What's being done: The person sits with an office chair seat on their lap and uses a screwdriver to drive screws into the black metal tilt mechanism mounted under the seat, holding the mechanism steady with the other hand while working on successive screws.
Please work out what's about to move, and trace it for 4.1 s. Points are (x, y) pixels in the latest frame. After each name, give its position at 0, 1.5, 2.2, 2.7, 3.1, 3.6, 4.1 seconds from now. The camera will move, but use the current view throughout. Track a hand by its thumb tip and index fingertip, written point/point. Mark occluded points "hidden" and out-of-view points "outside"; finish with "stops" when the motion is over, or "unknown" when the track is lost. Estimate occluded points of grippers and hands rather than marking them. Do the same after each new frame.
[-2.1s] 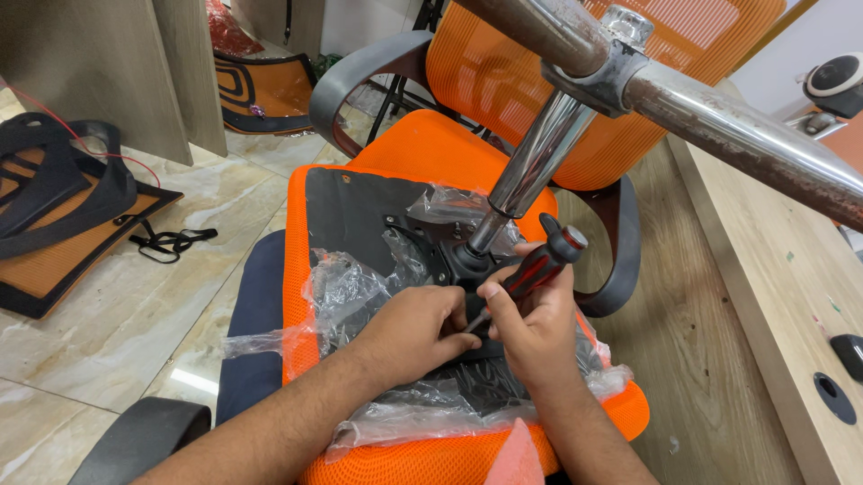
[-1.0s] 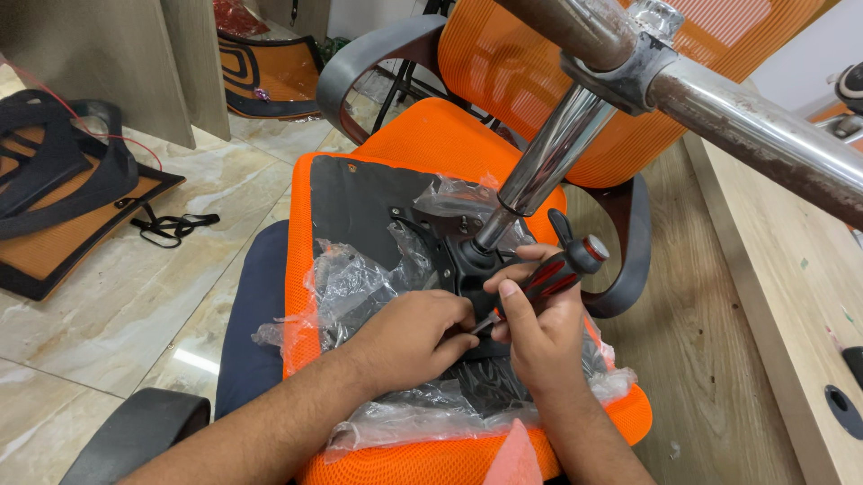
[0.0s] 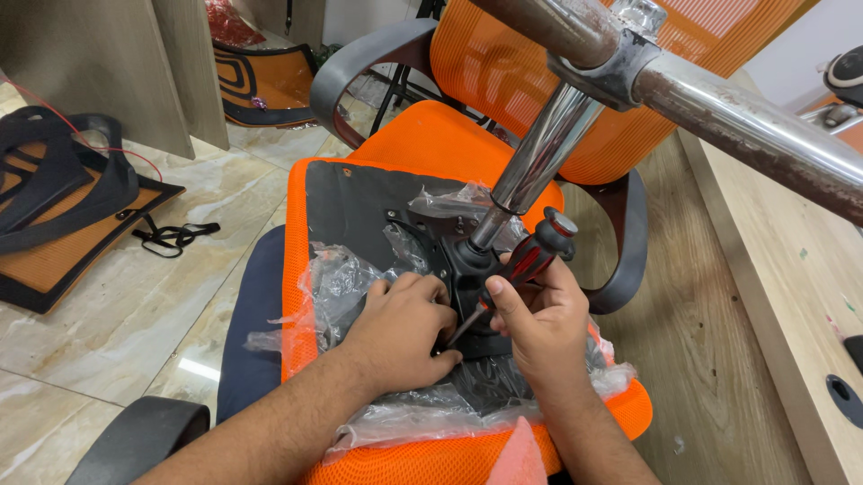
red and black screwdriver: (516, 272) (527, 279) (528, 280) (521, 274) (517, 277) (526, 283) (535, 288)
right hand: (492, 282)/(506, 260) (528, 288)/(539, 235) (528, 293)/(546, 244) (514, 291)/(550, 241) (501, 291)/(532, 250) (506, 286)/(539, 240) (510, 283)/(550, 252)

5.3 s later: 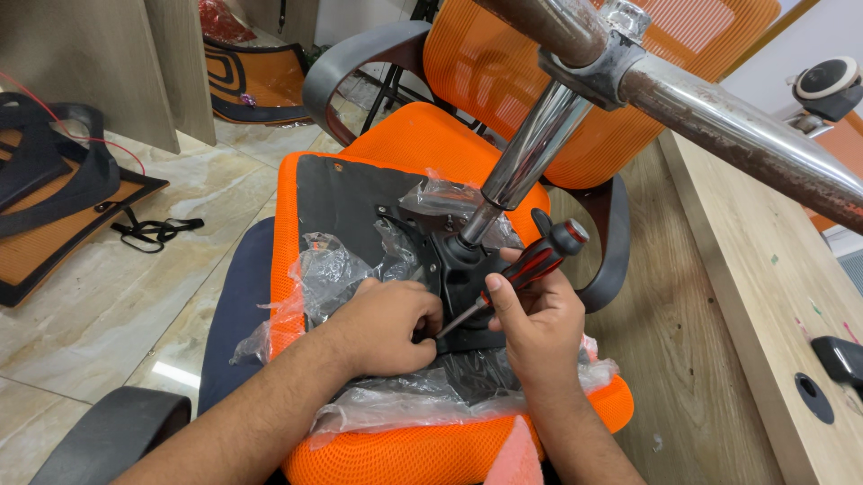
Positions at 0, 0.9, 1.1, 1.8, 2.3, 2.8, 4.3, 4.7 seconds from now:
red and black screwdriver: (515, 275) (498, 268) (495, 265) (491, 259) (509, 267) (511, 267) (512, 267) (507, 258)
right hand: (490, 280)/(504, 255) (485, 288)/(508, 245) (492, 289)/(507, 245) (466, 271)/(479, 244) (498, 270)/(514, 241) (510, 276)/(529, 243) (504, 266)/(529, 239) (519, 265)/(531, 227)

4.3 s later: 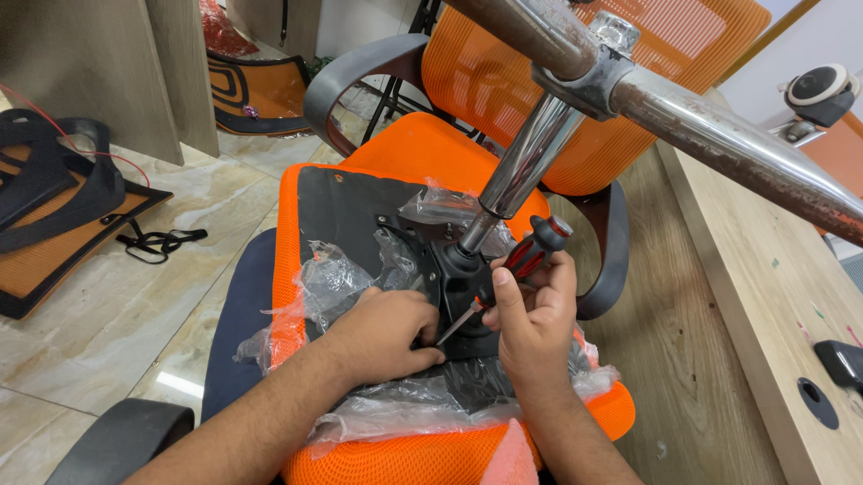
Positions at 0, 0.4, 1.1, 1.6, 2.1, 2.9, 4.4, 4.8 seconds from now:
right hand: (501, 271)/(525, 245) (515, 271)/(527, 233) (497, 274)/(536, 232) (515, 278)/(528, 241) (508, 280)/(536, 232) (501, 275)/(517, 252) (542, 265)/(518, 242) (568, 268)/(523, 247)

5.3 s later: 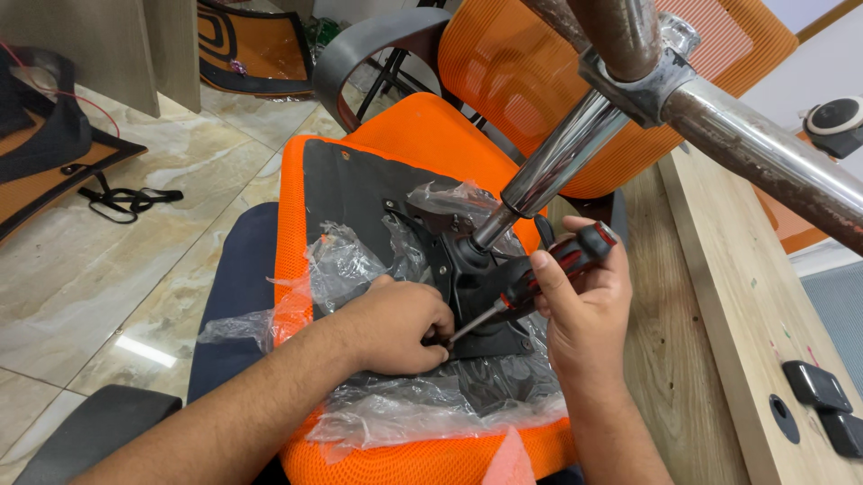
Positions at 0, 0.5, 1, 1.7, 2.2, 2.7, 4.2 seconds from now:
right hand: (537, 257)/(568, 225) (562, 246)/(569, 215) (583, 229)/(579, 207) (614, 231)/(584, 209) (624, 232)/(585, 213) (631, 223)/(587, 215) (607, 241)/(587, 207)

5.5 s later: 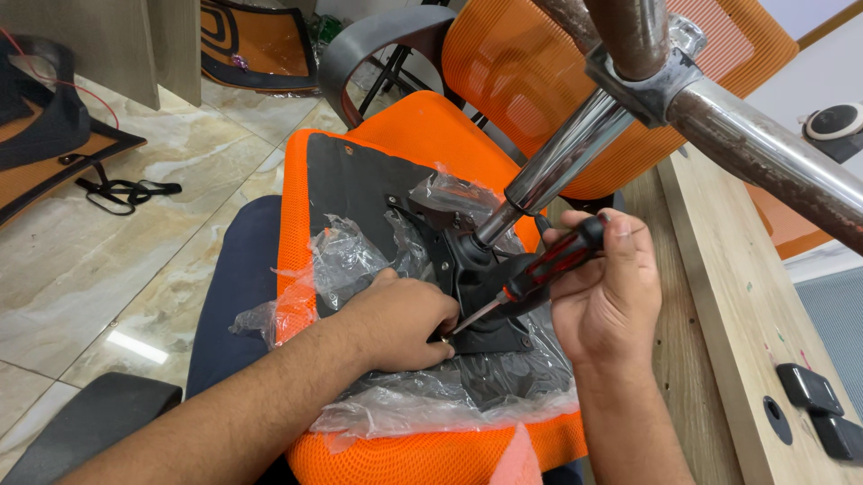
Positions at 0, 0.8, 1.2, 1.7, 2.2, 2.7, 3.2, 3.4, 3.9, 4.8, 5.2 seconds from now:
red and black screwdriver: (530, 278) (536, 278) (534, 280) (535, 285) (534, 288) (536, 289) (547, 295) (546, 293) (544, 292) (542, 283) (530, 289)
right hand: (628, 225)/(605, 221) (650, 230)/(594, 217) (643, 231)/(586, 209) (654, 240)/(589, 228) (629, 249)/(574, 221) (576, 275)/(571, 236) (590, 278)/(585, 243) (587, 277)/(583, 242) (586, 272)/(580, 235) (566, 283)/(581, 235) (550, 276)/(585, 231)

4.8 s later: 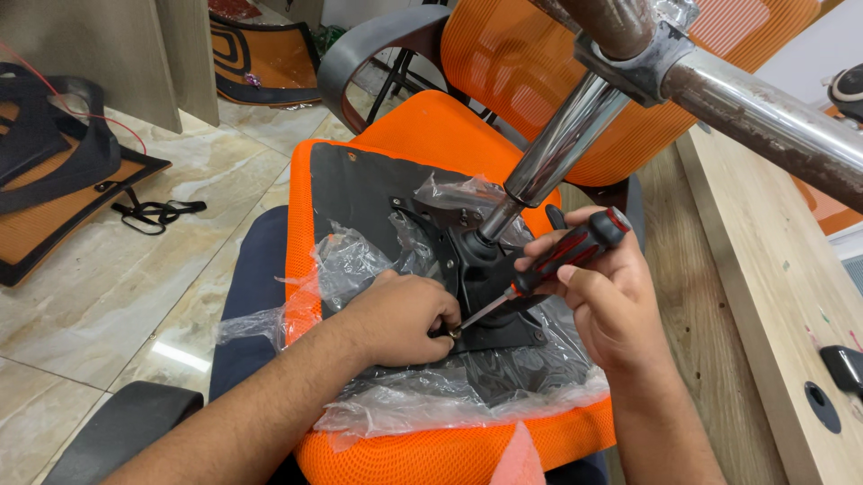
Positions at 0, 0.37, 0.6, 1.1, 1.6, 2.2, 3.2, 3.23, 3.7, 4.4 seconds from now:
right hand: (563, 269)/(576, 217) (546, 262)/(580, 213) (553, 260)/(586, 212) (555, 263)/(590, 213) (549, 253)/(584, 206) (546, 248)/(585, 205) (541, 250)/(574, 212) (544, 249)/(574, 210) (539, 239)/(567, 212) (540, 253)/(557, 208)

